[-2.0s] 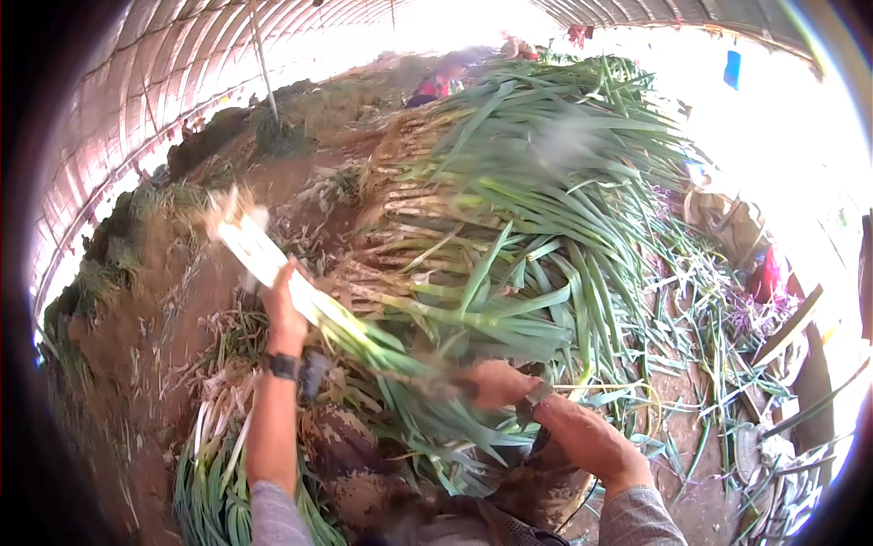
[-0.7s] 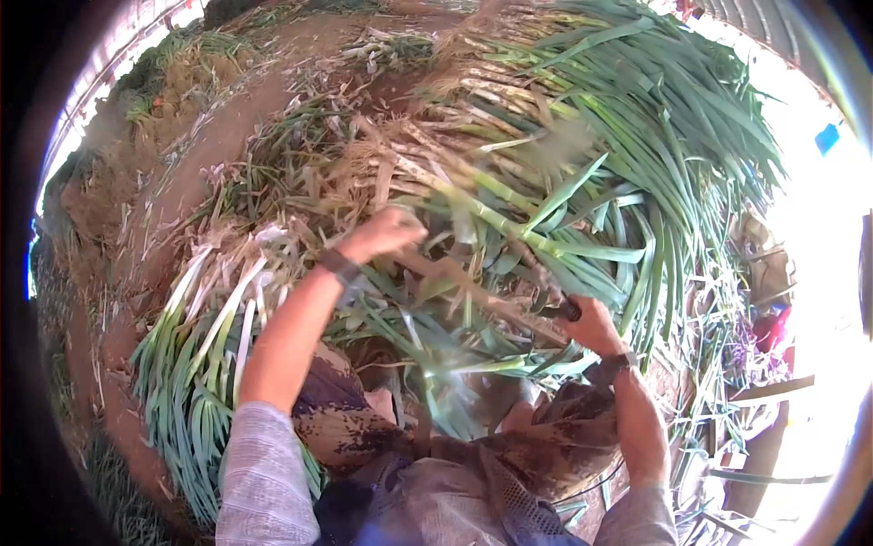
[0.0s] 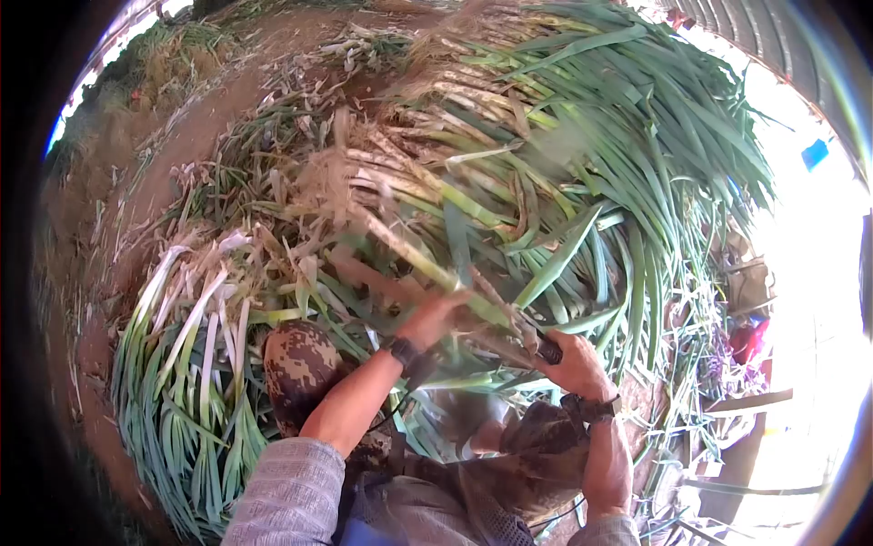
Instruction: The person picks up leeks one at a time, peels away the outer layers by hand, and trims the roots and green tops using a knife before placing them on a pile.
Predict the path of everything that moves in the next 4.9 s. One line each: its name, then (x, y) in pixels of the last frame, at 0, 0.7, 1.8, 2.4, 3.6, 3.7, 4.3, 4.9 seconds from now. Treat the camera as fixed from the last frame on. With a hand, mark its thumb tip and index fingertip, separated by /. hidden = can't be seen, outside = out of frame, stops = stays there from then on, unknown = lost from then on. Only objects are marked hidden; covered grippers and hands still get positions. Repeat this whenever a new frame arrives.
black-handled trimming tool: (521, 325) (504, 349) (482, 351) (483, 349) (459, 272) (462, 268) (446, 308) (447, 268)
thick leek: (457, 287) (444, 308) (441, 330) (352, 303) (405, 305) (397, 297) (375, 297) (392, 300)
left hand: (464, 287)/(471, 285) (417, 295)/(441, 292) (460, 340)/(470, 331) (237, 222)/(264, 225) (397, 230)/(402, 237) (391, 230)/(400, 238) (333, 201)/(369, 227) (361, 211)/(384, 224)
right hand: (534, 356)/(545, 336) (524, 372)/(529, 352) (504, 369)/(505, 349) (501, 381)/(502, 352) (477, 300)/(487, 280) (477, 302)/(486, 282) (473, 333)/(481, 311) (461, 303)/(471, 280)

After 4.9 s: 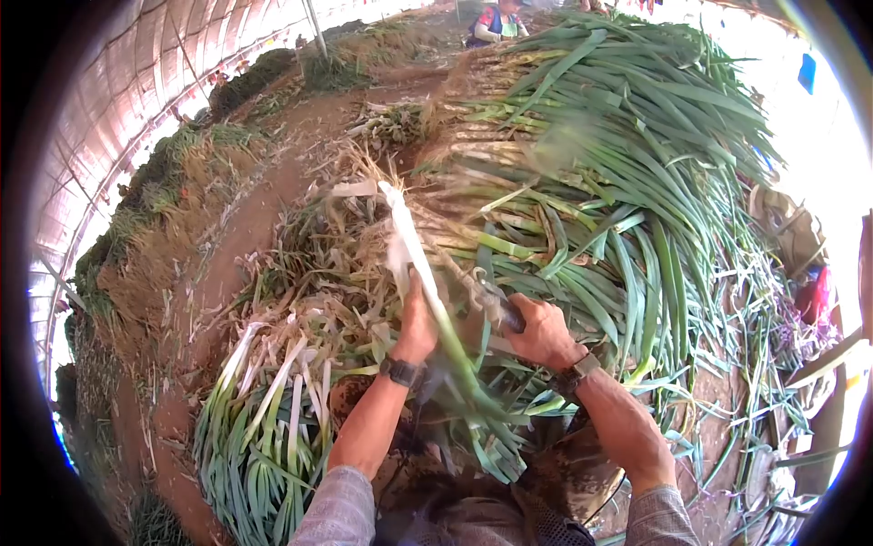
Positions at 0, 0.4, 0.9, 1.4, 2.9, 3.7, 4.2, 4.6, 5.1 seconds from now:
black-handled trimming tool: (488, 298) (492, 312) (531, 316) (564, 293) (571, 342) (524, 349) (459, 333) (505, 309) (599, 314)
thick leek: (447, 332) (438, 331) (234, 265) (240, 408) hidden hidden hidden hidden hidden
bunch of unpeeled leeks: hidden hidden hidden (478, 245) (486, 300) (475, 301) (455, 302) (453, 299) (459, 275)
left hand: (410, 266)/(431, 273) (400, 266)/(428, 285) (199, 157)/(237, 183) (273, 287)/(267, 288) (491, 319)/(485, 296) (471, 326)/(473, 322) (465, 323)/(467, 318) (411, 298)/(403, 299) (418, 248)/(386, 246)
right hand: (505, 324)/(510, 304) (518, 331)/(521, 314) (548, 342)/(552, 328) (566, 330)/(575, 323) (585, 360)/(590, 346) (549, 355)/(551, 343) (467, 337)/(481, 325) (522, 327)/(524, 305) (619, 340)/(629, 323)

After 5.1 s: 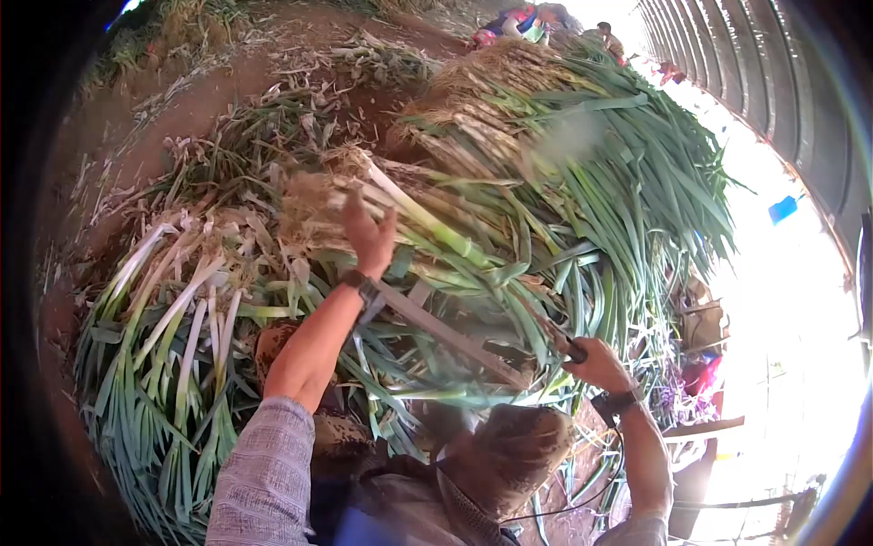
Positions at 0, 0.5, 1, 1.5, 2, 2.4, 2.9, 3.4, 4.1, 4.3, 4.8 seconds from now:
black-handled trimming tool: (551, 332) (514, 332) (563, 322) (633, 330) (627, 354) (619, 353) (626, 357) (655, 371) (519, 330) (510, 311) (537, 379)
bunch of unpeeled leeks: (430, 248) (429, 257) (434, 232) (468, 245) (433, 255) stops
long white-stemmed leek: (447, 235) (447, 235) (466, 211) (471, 221) (456, 227) (456, 227) (456, 227) (456, 227) (455, 256) (452, 247) (470, 277)
handful of leafy unpeeled leeks: hidden hidden hidden hidden (543, 214) (551, 229) (553, 273) (551, 295) (540, 264) stops
left hand: (394, 203)/(359, 187) (410, 260)/(406, 262) (409, 228)/(403, 224) (520, 241)/(518, 236) (552, 248)/(546, 218) (560, 254)/(551, 229) (554, 293)/(534, 281) (553, 346)/(546, 322) (465, 274)/(461, 273) (469, 275)/(465, 276) (487, 362)/(483, 364)
right hand: (564, 360)/(574, 348) (538, 355)/(542, 343) (569, 352)/(577, 340) (631, 353)/(636, 349) (619, 376)/(623, 380) (613, 375)/(616, 376) (614, 378)/(617, 375) (643, 391)/(646, 387) (534, 353)/(541, 346) (523, 338)/(533, 328) (549, 405)/(562, 392)

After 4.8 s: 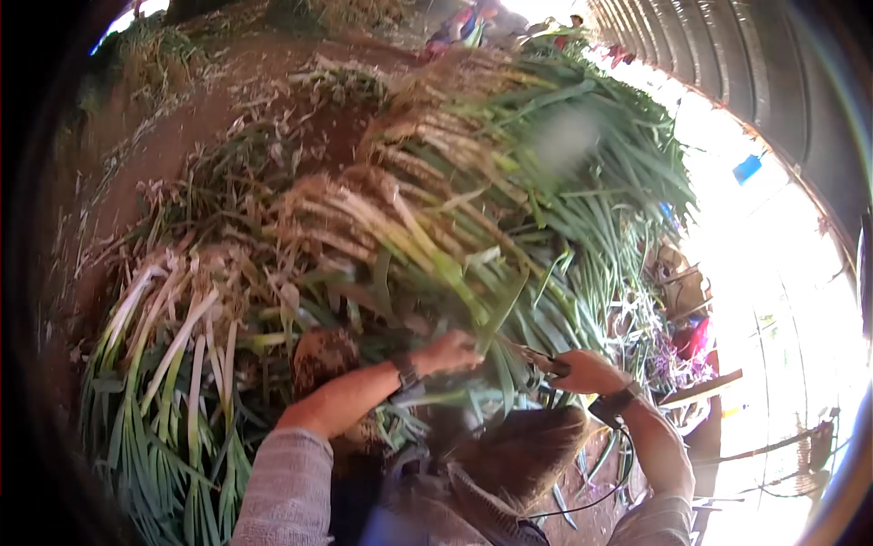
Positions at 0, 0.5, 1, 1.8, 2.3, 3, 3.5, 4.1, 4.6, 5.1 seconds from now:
black-handled trimming tool: (532, 358) (527, 361) (480, 354) (452, 302) (432, 277) (426, 306) (452, 303) (478, 313) (547, 269) (477, 300)
long white-stemmed leek: (453, 276) (384, 291) (383, 286) (397, 296) (382, 295) (369, 315) (404, 329) (270, 231) (129, 371) hidden
left hand: (482, 350)/(479, 354) (411, 293)/(403, 296) (391, 281)/(383, 278) (381, 273)/(397, 273) (370, 278)/(385, 284) (355, 290)/(384, 327) (380, 293)/(415, 336) (211, 108)/(252, 134) (142, 263)/(139, 264) (402, 251)/(399, 252)
right hand: (547, 379)/(558, 366) (539, 382)/(551, 373) (486, 369)/(495, 358) (457, 315)/(463, 305) (437, 291)/(449, 279) (449, 320)/(450, 298) (469, 321)/(470, 301) (498, 332)/(503, 321) (554, 287)/(559, 282) (498, 325)/(503, 319)

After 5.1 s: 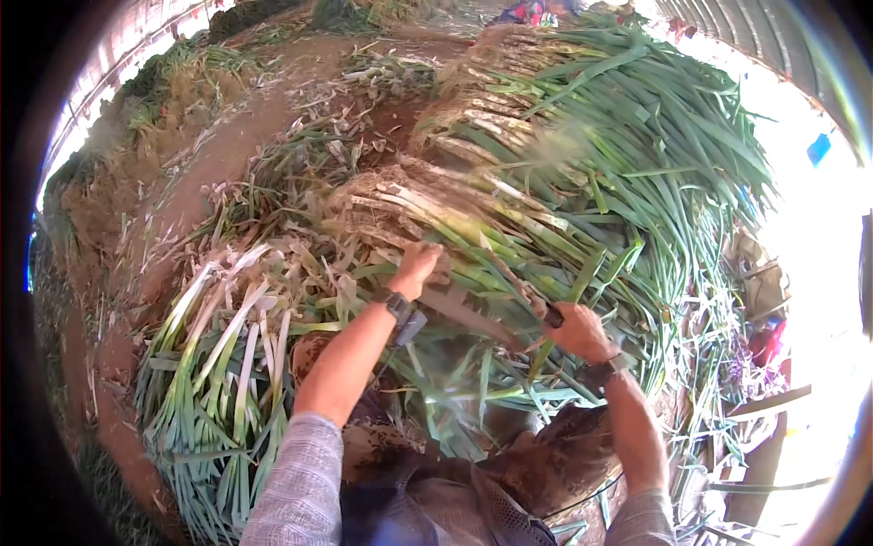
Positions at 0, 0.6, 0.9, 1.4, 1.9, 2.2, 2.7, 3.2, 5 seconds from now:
black-handled trimming tool: (527, 293) (552, 343) (541, 360) (537, 359) (532, 352) (529, 339) (508, 321) (507, 342) (523, 354)
thin leek: (443, 243) (463, 305) (453, 293) (465, 308) (464, 303) (453, 286) (444, 278) (488, 344) (492, 111)
left hand: (445, 241)/(445, 242) (476, 313)/(482, 312) (453, 286)/(459, 288) (483, 320)/(487, 315) (482, 320)/(486, 320) (451, 290)/(448, 291) (450, 281)/(454, 280) (502, 357)/(504, 353) (599, 251)/(625, 183)
right hand: (547, 323)/(555, 316) (566, 357)/(575, 352) (567, 374)/(569, 359) (561, 373)/(568, 363) (557, 364)/(561, 356) (551, 353)/(554, 345) (528, 337)/(532, 323) (535, 350)/(534, 336) (546, 365)/(546, 354)

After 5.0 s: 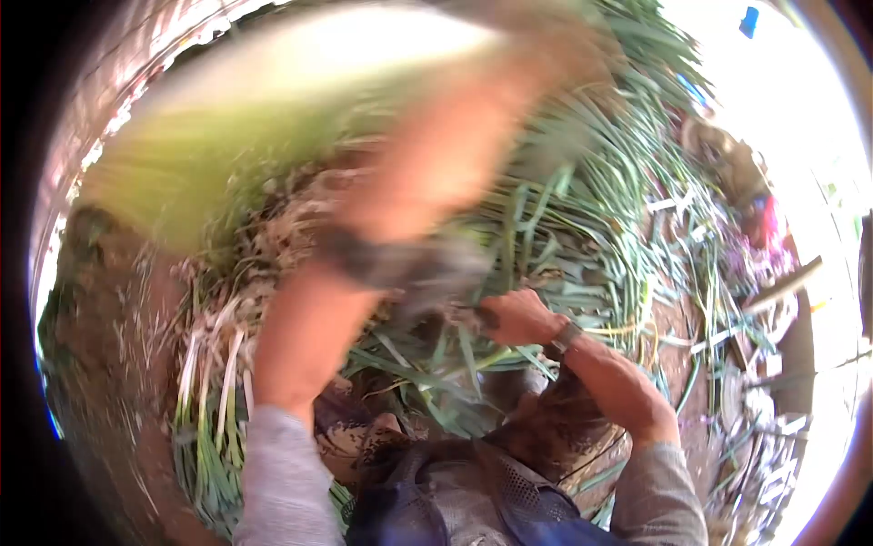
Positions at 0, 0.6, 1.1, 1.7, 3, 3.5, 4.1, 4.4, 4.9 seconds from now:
black-handled trimming tool: (464, 317) (514, 223) (505, 283) (533, 321) (426, 277) (502, 293) (483, 294) (501, 283) (477, 294)
curved leek: hidden (385, 255) (403, 257) (419, 291) (412, 286) (409, 277) (407, 269) (398, 263) (436, 283)
left hand: (423, 192)/(441, 112) (386, 247)/(384, 246) (375, 246)/(375, 253) (402, 283)/(409, 288) (370, 287)/(381, 281) (361, 280)/(360, 279) (378, 264)/(383, 262) (382, 257)/(388, 252) (411, 280)/(436, 269)
right hand: (490, 321)/(490, 309) (512, 268)/(522, 267) (522, 304)/(529, 289) (555, 324)/(564, 316) (433, 294)/(439, 271) (530, 299)/(536, 290) (507, 289)/(507, 278) (528, 289)/(525, 278) (496, 299)/(502, 286)

